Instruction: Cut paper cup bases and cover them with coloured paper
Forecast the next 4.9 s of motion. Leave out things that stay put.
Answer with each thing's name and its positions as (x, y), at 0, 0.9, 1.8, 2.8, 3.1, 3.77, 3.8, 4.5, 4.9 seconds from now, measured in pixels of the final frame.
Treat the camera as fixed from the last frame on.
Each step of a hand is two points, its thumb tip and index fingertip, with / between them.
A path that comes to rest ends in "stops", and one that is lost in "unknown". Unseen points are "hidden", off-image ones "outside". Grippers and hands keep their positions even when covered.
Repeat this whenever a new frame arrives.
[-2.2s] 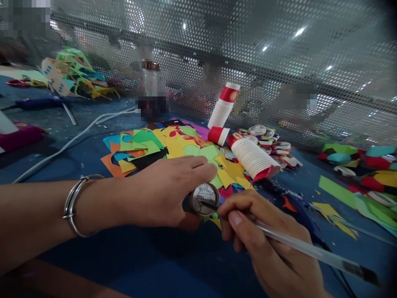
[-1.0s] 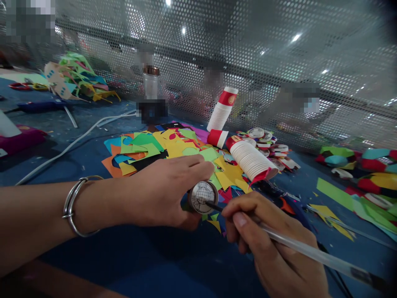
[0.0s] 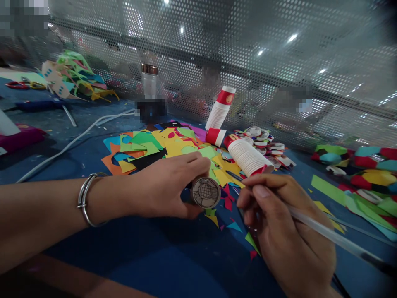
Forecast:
paper cup base turtle with grid drawing and coloured paper: (205, 193) (210, 178) (210, 192) (215, 176) (216, 174) (218, 170) (218, 170) (223, 175) (226, 189)
clear pen with black tip: (316, 226) (266, 204) (267, 205) (279, 207) (275, 208) (270, 200) (270, 200) (268, 202) (267, 205)
left hand: (200, 207)/(207, 182) (206, 195)/(211, 167) (212, 200)/(206, 187) (203, 175)/(213, 175) (203, 172)/(217, 169) (211, 171)/(209, 166) (211, 170)/(208, 165) (206, 180)/(236, 178) (212, 193)/(238, 184)
right hand: (255, 185)/(245, 185) (232, 176)/(230, 181) (231, 179)/(226, 182) (241, 175)/(234, 188) (231, 182)/(230, 195) (228, 178)/(231, 189) (229, 178)/(230, 189) (236, 178)/(236, 179) (237, 180)/(236, 179)

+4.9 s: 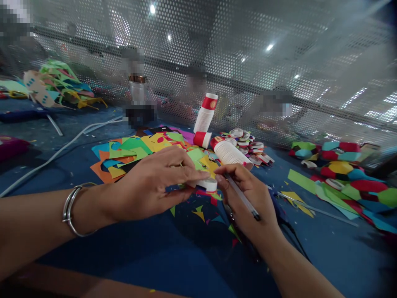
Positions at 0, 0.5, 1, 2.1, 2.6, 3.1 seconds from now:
paper cup base turtle with grid drawing and coloured paper: (207, 184) (202, 223) (199, 220) (199, 189) (196, 192) (196, 183)
clear pen with black tip: (241, 195) (241, 196) (235, 196) (243, 192) (245, 190) (248, 188)
left hand: (193, 188)/(213, 178) (201, 222)/(204, 202) (195, 221)/(198, 199) (182, 183)/(192, 190) (183, 182)/(196, 175) (194, 161)/(195, 178)

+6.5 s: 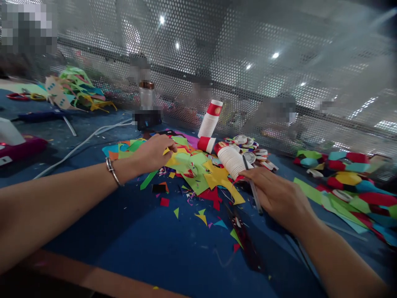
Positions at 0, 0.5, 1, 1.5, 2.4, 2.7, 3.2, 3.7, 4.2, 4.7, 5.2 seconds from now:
clear pen with black tip: (252, 185) (247, 184) (244, 190) (242, 192) (231, 185) (231, 185) (231, 183) (234, 187) (234, 201) hidden hidden
black smartphone: (148, 119) (148, 119) (148, 119) (148, 119) (151, 118) (151, 119) (149, 119) (150, 141) (150, 183) (151, 201) (152, 203)
white charging cable: (84, 142) (84, 142) (84, 142) hidden hidden hidden hidden hidden (126, 263) (133, 275) (130, 278)
left hand: (171, 152)/(175, 153) (180, 171)/(180, 158) (177, 163)/(175, 164) (146, 119)/(139, 105) (153, 116)/(151, 112) (152, 112)/(148, 112) (149, 109)/(149, 115) unknown
right hand: (255, 182)/(241, 175) (250, 188)/(238, 183) (245, 193)/(236, 191) (241, 195)/(233, 192) (238, 196)/(230, 196) (237, 196)/(228, 195) (237, 195)/(228, 193) (238, 195)/(229, 193) (235, 191)/(224, 183) (206, 197)/(185, 178) (197, 197)/(178, 174)

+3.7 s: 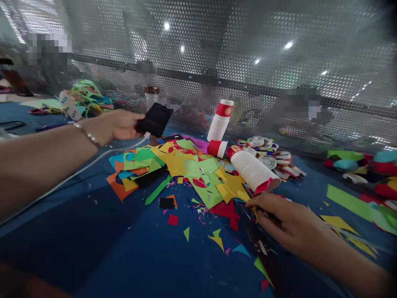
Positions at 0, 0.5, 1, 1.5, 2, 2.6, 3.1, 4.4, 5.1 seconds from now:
clear pen with black tip: (254, 201) (255, 221) hidden hidden hidden hidden hidden hidden hidden
black smartphone: (154, 150) (151, 203) (151, 228) (153, 232) (157, 231) (156, 233) (156, 235) (155, 237) (155, 240)
white charging cable: hidden (130, 297) outside outside outside outside stops
right hand: (260, 212)/(247, 209) (256, 208)/(241, 196) (221, 222)/(194, 197) (211, 222)/(186, 192) (212, 217)/(192, 187) (212, 227)/(187, 200) (212, 228)/(189, 201) (213, 228)/(190, 201) (211, 236)/(186, 209)

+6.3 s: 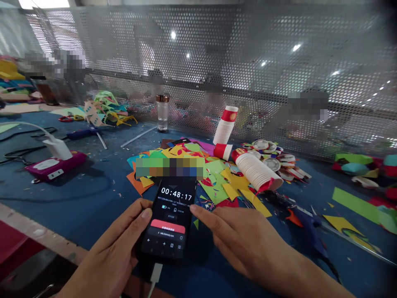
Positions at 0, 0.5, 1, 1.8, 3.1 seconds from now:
black smartphone: (171, 213) (170, 211) (170, 211) (168, 211) (168, 131)
left hand: (151, 210)/(148, 199) (149, 209)/(147, 199) (151, 213)/(147, 201) (150, 209)/(147, 197) (171, 119)/(170, 121)

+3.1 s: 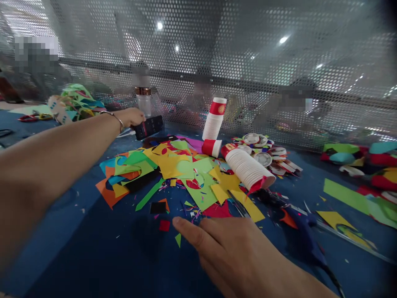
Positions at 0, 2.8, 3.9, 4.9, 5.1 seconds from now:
black smartphone: (149, 127) (139, 129) stops
right hand: (203, 248)/(175, 223) (206, 220)/(195, 212) (227, 208)/(230, 216) (235, 187)/(226, 197) (235, 189)/(228, 206)

